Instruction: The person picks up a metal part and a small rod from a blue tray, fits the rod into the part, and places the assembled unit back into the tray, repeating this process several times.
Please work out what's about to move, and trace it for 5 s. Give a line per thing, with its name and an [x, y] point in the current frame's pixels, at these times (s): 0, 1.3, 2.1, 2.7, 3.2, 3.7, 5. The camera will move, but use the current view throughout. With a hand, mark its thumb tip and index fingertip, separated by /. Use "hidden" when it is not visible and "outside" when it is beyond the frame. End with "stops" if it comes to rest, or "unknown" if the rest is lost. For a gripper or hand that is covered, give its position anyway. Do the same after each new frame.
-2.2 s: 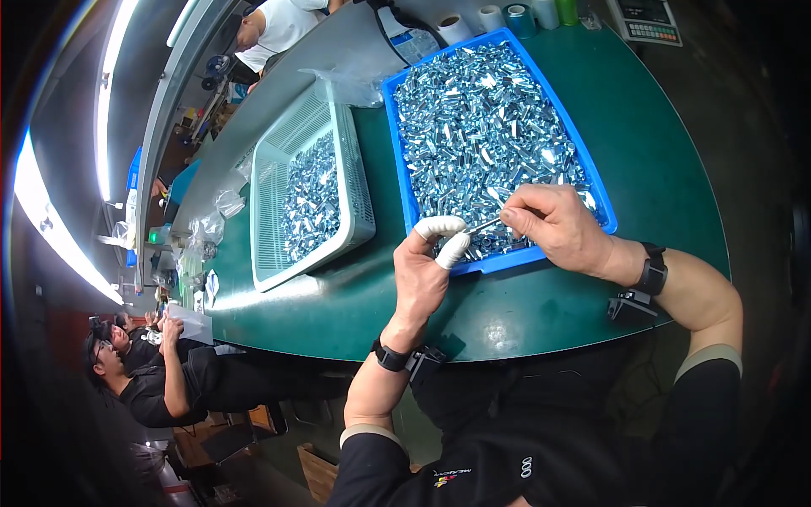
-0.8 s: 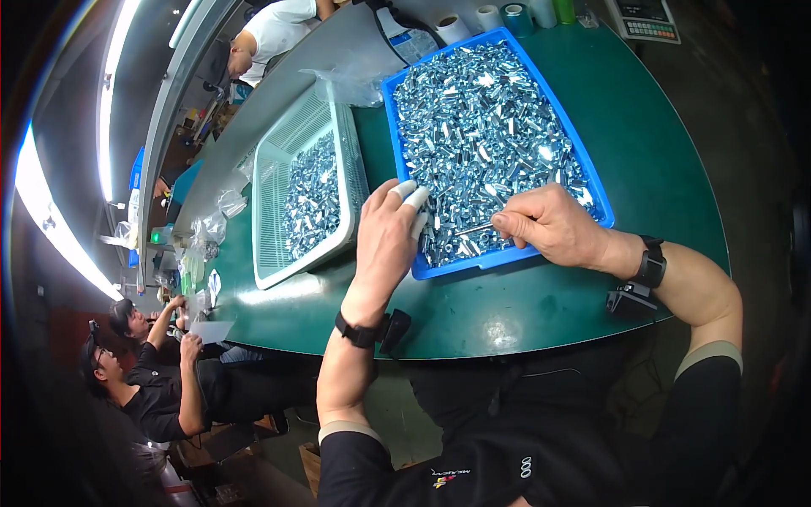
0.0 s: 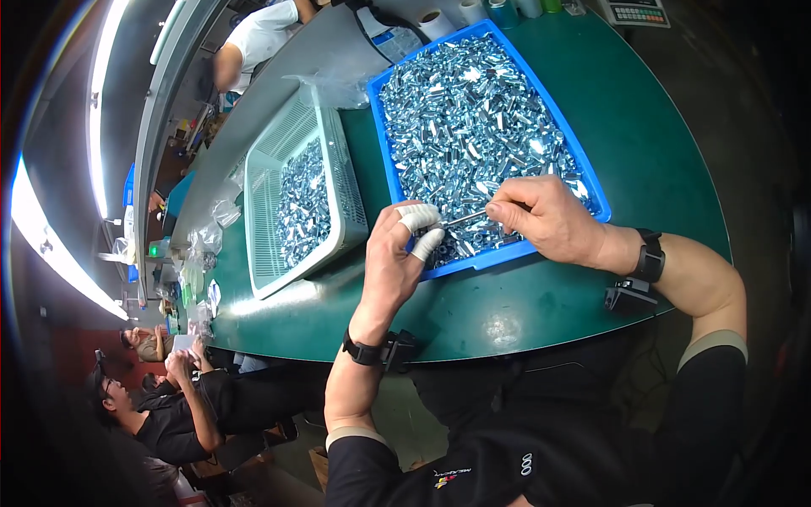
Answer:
thin metal rod: [471, 217] [503, 217] [512, 213] [511, 212] [507, 213] [512, 210] [520, 209]
small shiny metal part: [440, 226] [488, 221] [494, 223] [494, 220] [489, 221] [494, 220] [501, 219]
left hand: [440, 235]/[436, 218] [488, 231]/[483, 217] [493, 233]/[485, 221] [495, 233]/[485, 218] [493, 232]/[484, 217] [492, 231]/[483, 217] [496, 231]/[490, 216]
right hand: [489, 211]/[505, 222] [510, 212]/[517, 222] [517, 207]/[533, 214] [514, 205]/[533, 214] [512, 204]/[528, 213] [513, 205]/[532, 215] [527, 202]/[537, 209]

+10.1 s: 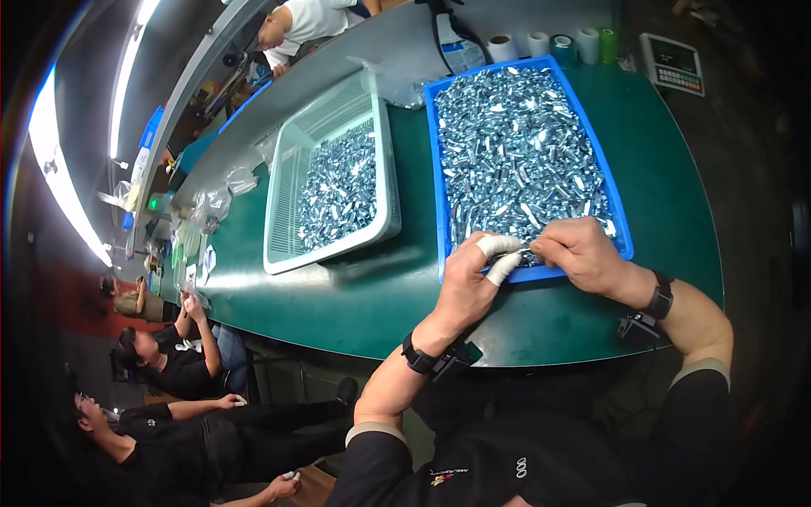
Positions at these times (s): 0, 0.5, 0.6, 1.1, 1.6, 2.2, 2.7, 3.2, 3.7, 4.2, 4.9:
thin metal rod: [527, 248] [510, 231] [512, 232] [515, 234] [521, 224] [549, 228] [554, 217] [553, 218] [554, 217] [556, 216] [556, 207]
small shiny metal part: hidden hidden hidden [475, 180] [490, 226] [536, 235] [538, 227] [534, 229] [537, 230] [541, 228] [537, 222]
left hand: [519, 257]/[516, 245] [364, 191]/[353, 171] [427, 187]/[418, 164] [471, 188]/[470, 179] [487, 231]/[483, 221] [534, 242]/[533, 231] [534, 235]/[529, 224] [533, 237]/[527, 225] [537, 239]/[531, 226] [540, 241]/[533, 225] [537, 232]/[531, 224]
right hand: [534, 245]/[544, 254] [539, 221]/[545, 239] [539, 224]/[546, 242] [537, 228]/[543, 242] [544, 220]/[547, 229] [554, 223]/[561, 243] [559, 214]/[562, 214] [560, 214]/[563, 218] [563, 210]/[567, 219] [564, 206]/[570, 217] [560, 195]/[572, 216]

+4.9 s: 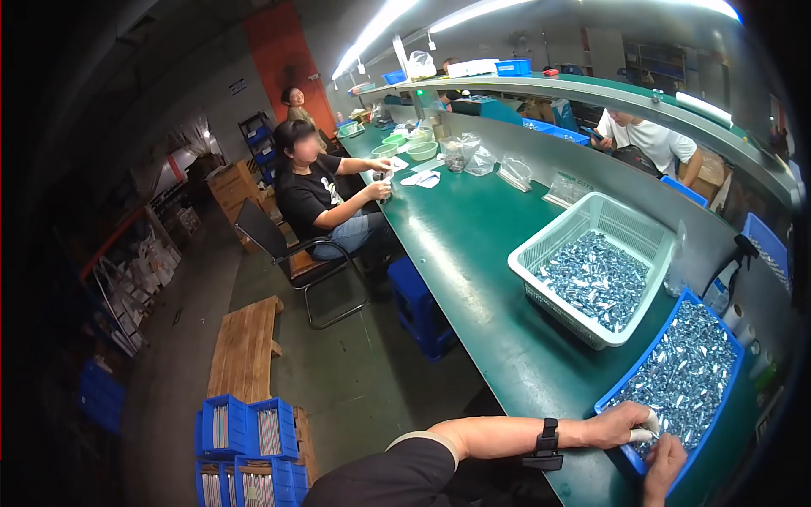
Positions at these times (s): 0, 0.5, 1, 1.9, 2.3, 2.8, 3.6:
small shiny metal part: hidden hidden hidden hidden hidden [632, 415] [645, 430]
left hand: [646, 438]/[649, 431] [648, 432]/[652, 425] [645, 436]/[647, 428] [624, 327]/[634, 312] [643, 357]/[649, 356] [627, 418]/[631, 409] [637, 435]/[647, 426]

